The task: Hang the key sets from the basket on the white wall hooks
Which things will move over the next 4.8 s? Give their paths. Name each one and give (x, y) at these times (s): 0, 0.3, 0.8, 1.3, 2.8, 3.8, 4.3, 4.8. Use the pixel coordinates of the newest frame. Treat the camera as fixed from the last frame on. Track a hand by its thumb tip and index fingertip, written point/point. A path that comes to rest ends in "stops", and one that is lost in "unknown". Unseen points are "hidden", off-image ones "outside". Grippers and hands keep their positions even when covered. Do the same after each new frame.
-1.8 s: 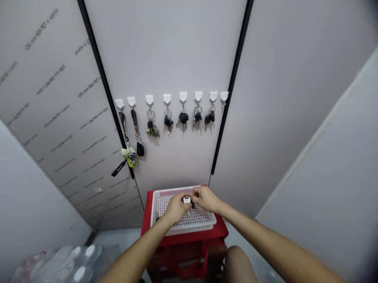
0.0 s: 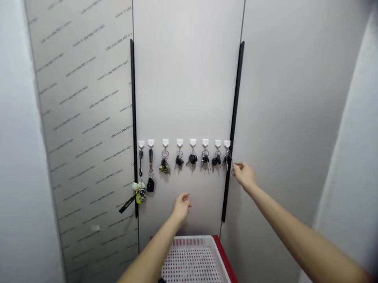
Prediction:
lanyard keychain with green charm: (140, 189) (140, 189) (140, 189) (140, 189) (143, 168) (139, 163) (136, 160) (149, 194)
black car fob with strap: (151, 177) (151, 177) (151, 177) (151, 177) (150, 163) (145, 151) (142, 143) (156, 179)
bunch of brass keys: (165, 164) (165, 164) (165, 164) (165, 164) (163, 163) (164, 159) (165, 156) (164, 155)
left hand: (189, 200)/(189, 195) (174, 208)/(169, 198) (180, 189)/(162, 164) (177, 190)/(162, 166) (148, 174)/(144, 169) unknown
right hand: (234, 167)/(233, 167) (203, 213)/(202, 200) (185, 192)/(197, 165) (182, 194)/(193, 167) (164, 167)/(166, 167) (166, 153)/(167, 154) (168, 146)/(168, 147) (168, 144)/(168, 144)

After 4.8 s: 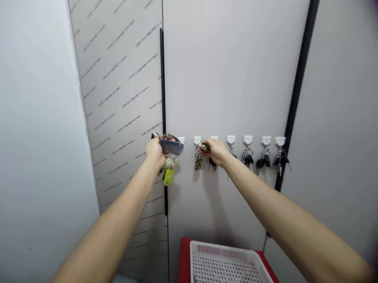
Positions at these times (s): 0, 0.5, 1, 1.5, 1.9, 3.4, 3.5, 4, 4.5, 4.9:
lanyard keychain with green charm: (187, 199) (213, 258) (212, 263) (228, 272) outside (212, 267) stops
black car fob with strap: (195, 184) (224, 247) (228, 275) outside outside (227, 277) stops
bunch of brass keys: (200, 155) (197, 147) (199, 150) (192, 153) (225, 220) outside stops
black-headed key set: (213, 164) (213, 164) (213, 164) (213, 164) (213, 164) (214, 152) (214, 148) (219, 146) (216, 146) (226, 177)
key set with large black heads: (232, 155) (232, 155) (232, 155) (232, 155) (232, 155) (236, 154) (236, 151) (236, 157) (218, 168) (237, 193)
right hand: (204, 143)/(203, 142) (201, 134)/(202, 134) (201, 135)/(202, 135) (191, 138)/(192, 139) (216, 200)/(217, 202) (237, 154)/(236, 156) (238, 152)/(237, 153) (240, 148)/(234, 148) (223, 156)/(217, 156) (239, 179)/(233, 179)

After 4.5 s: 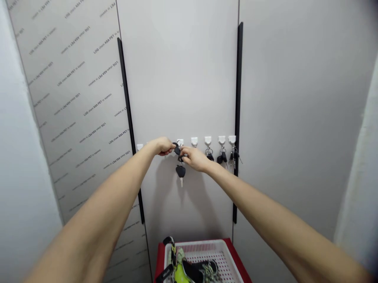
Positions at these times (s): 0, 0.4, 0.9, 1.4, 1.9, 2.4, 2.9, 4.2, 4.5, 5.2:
black-headed key set: (178, 149) (188, 177) (207, 266) hidden hidden hidden hidden hidden hidden hidden
key set with large black heads: (181, 169) (197, 190) (215, 272) hidden hidden hidden hidden hidden hidden hidden
black keys on large ring: (209, 155) (209, 155) (209, 155) (209, 155) (210, 158) (212, 157) (214, 152) (218, 177) (215, 227) (214, 275)
black-headed key set: (222, 158) (222, 158) (222, 158) (222, 158) (223, 158) (231, 154) (231, 151) (223, 178) (221, 231) outside
black and silver key set: (234, 156) (234, 156) (234, 156) (234, 156) (234, 156) (234, 156) (234, 156) (234, 156) (236, 157) (235, 148)
left hand: (176, 148)/(173, 152) (186, 178)/(185, 184) (205, 271)/(208, 274) (206, 227)/(205, 220) (213, 165)/(208, 164) (208, 158)/(212, 162) (210, 143)/(212, 148) (215, 171)/(213, 176) (212, 221)/(210, 229) (201, 261)/(207, 263)
right hand: (184, 158)/(180, 158) (198, 178)/(194, 177) (223, 269)/(215, 267) (235, 189)/(233, 181) (223, 161)/(228, 153) (235, 155)/(233, 152) (238, 150)/(234, 150) (221, 163)/(217, 172) (238, 158)/(240, 155) (243, 141)/(238, 146)

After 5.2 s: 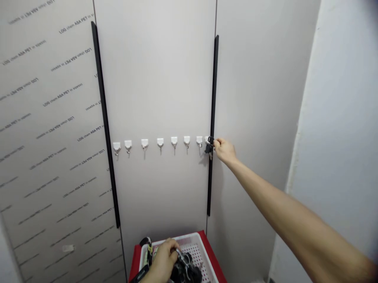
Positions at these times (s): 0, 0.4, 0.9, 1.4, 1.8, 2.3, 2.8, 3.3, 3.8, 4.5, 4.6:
lanyard keychain with green charm: (148, 255) (148, 255) (148, 255) (148, 255) (148, 255) (148, 255) (148, 255) (153, 277) (154, 277) (155, 281) (154, 271)
black keys on large ring: (187, 265) (185, 271) (177, 279) outside stops
black and silver key set: (210, 147) (201, 161) (189, 251) (188, 266) (183, 272) (183, 272) hidden hidden hidden hidden hidden
left hand: (175, 255)/(181, 255) (170, 264)/(176, 265) (161, 272)/(166, 270) (161, 264)/(164, 261) (150, 179)/(156, 201) (149, 180)/(153, 206) (151, 251)/(147, 255) (145, 274)/(148, 252) (145, 274)/(150, 257) outside outside
right hand: (215, 141)/(212, 145) (208, 154)/(205, 159) (196, 242)/(197, 253) (198, 262)/(192, 258) (174, 177)/(173, 199) (174, 177)/(174, 200) (157, 258)/(162, 262) (164, 273)/(162, 266) (156, 246)/(152, 247) (154, 255)/(155, 256) (153, 252)/(154, 254)

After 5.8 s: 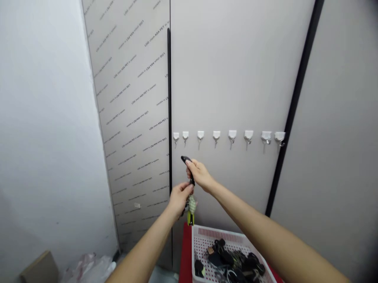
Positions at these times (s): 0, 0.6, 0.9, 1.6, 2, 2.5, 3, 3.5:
lanyard keychain with green charm: (191, 200) (174, 175) (177, 181) (175, 179) (178, 178) (173, 178) stops
black car fob with strap: (216, 257) (216, 257) (216, 257) (215, 255) (215, 253) (215, 253) (213, 235) (208, 228)
left hand: (194, 184)/(194, 188) (175, 161)/(175, 166) (177, 166)/(177, 171) (174, 174)/(175, 171) (179, 185)/(179, 183) (203, 226)/(204, 223) (207, 226)/(212, 242) (210, 214)/(210, 217)
right hand: (186, 161)/(189, 169) (177, 143)/(173, 147) (177, 150)/(174, 155) unknown

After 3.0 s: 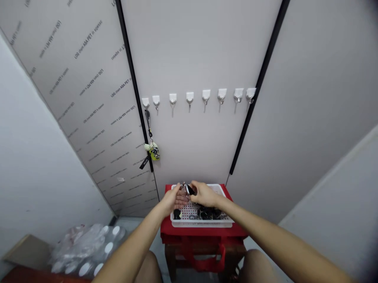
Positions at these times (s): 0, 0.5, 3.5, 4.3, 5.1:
black car fob with strap: (188, 189) (182, 185) (161, 137) stops
key set with large black heads: hidden hidden (191, 192) (170, 109) (173, 118)
left hand: (181, 184)/(186, 195) (182, 174)/(183, 176) (197, 181)/(191, 171) (169, 114)/(173, 115) (176, 163)/(177, 160)
right hand: (192, 198)/(191, 194) (187, 183)/(186, 182) (201, 184)/(199, 184) (175, 99)/(172, 98) (197, 171)/(192, 169)

